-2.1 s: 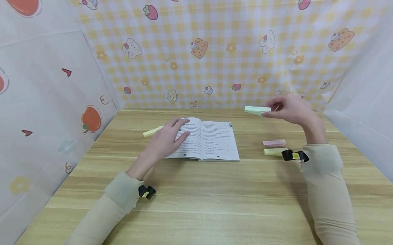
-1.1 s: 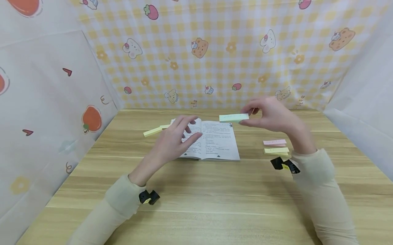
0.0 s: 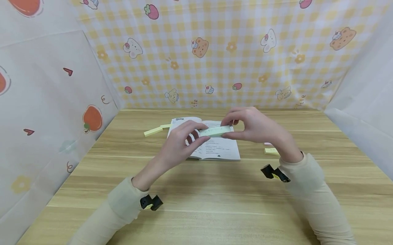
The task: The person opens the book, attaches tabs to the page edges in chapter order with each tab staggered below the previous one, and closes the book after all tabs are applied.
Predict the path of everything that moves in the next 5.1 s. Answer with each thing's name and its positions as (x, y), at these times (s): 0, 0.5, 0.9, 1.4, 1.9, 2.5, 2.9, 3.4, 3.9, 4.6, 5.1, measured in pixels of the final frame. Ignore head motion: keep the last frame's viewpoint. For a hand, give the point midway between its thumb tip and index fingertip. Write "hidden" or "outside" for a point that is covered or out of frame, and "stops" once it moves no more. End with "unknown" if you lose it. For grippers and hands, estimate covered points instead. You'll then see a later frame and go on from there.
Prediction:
green sticky tab pad: (216, 131) (215, 132) (213, 132) (211, 133) (211, 134) (208, 134) (206, 127) (195, 121) (188, 119) (175, 119) (164, 117)
single green sticky tab: hidden hidden (215, 128) (214, 128) (213, 129) (211, 127) (218, 120) (222, 117) stops
left hand: (206, 135) (204, 135) (203, 135) (204, 136) (203, 137) (201, 136) (198, 131) (188, 122) (180, 118) (167, 117) (156, 116)
right hand: (221, 134) (219, 132) (219, 131) (218, 131) (216, 132) (215, 129) (223, 120) (227, 116) stops

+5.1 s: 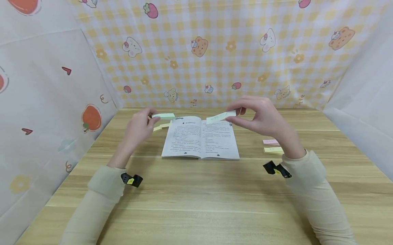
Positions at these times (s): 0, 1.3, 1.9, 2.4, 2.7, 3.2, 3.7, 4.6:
green sticky tab pad: (163, 116) (153, 131) (152, 134) (152, 135) stops
single green sticky tab: (221, 117) (220, 117) (220, 119) (219, 119) (220, 118) (221, 117) (224, 114) (230, 109)
left hand: (155, 115) (146, 130) (144, 136) (143, 138) (143, 139) (143, 137) (149, 127) (161, 121)
right hand: (226, 117) (226, 118) (225, 119) (226, 118) (226, 118) (227, 117) (229, 114) (234, 109)

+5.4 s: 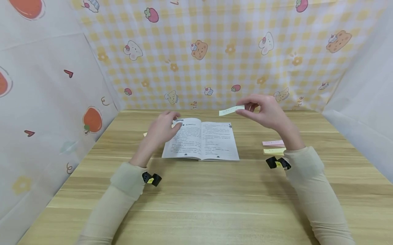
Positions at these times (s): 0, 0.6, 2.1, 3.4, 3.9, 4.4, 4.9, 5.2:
single green sticky tab: (232, 110) (233, 114) (236, 121) (237, 128) (237, 130) stops
left hand: (178, 120) (190, 122) (220, 134) (226, 135) (226, 137) stops
right hand: (236, 110) (237, 113) (239, 120) (239, 128) stops

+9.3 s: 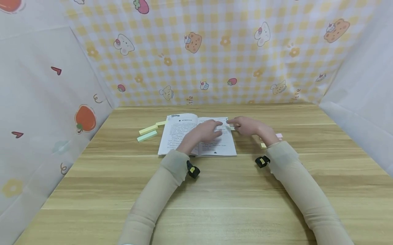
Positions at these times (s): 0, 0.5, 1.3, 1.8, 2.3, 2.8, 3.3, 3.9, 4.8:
left hand: (221, 128) (221, 125) (216, 124) (210, 126) (205, 127) (200, 129) (194, 131) (187, 134) (185, 140)
right hand: (229, 125) (228, 124) (225, 124) (223, 126) (219, 126) (220, 131) (221, 138) (220, 145) (221, 148)

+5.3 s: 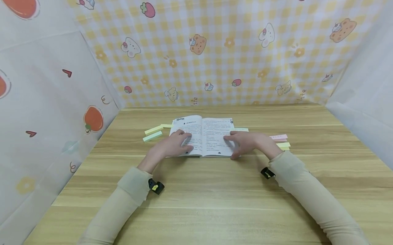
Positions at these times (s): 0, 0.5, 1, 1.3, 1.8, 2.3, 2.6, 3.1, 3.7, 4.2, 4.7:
single green sticky tab: (239, 129) (239, 129) (239, 130) (238, 131) (236, 132) (233, 132) hidden hidden hidden (212, 102) (215, 100)
printed book page: (220, 137) (220, 137) (219, 136) (219, 136) (217, 135) (214, 133) (213, 131) (213, 129) (214, 128) (206, 127) (208, 128)
left hand: (190, 141) (190, 142) (190, 142) (190, 142) (192, 142) (198, 142) (203, 142) (203, 141) (202, 139) stops

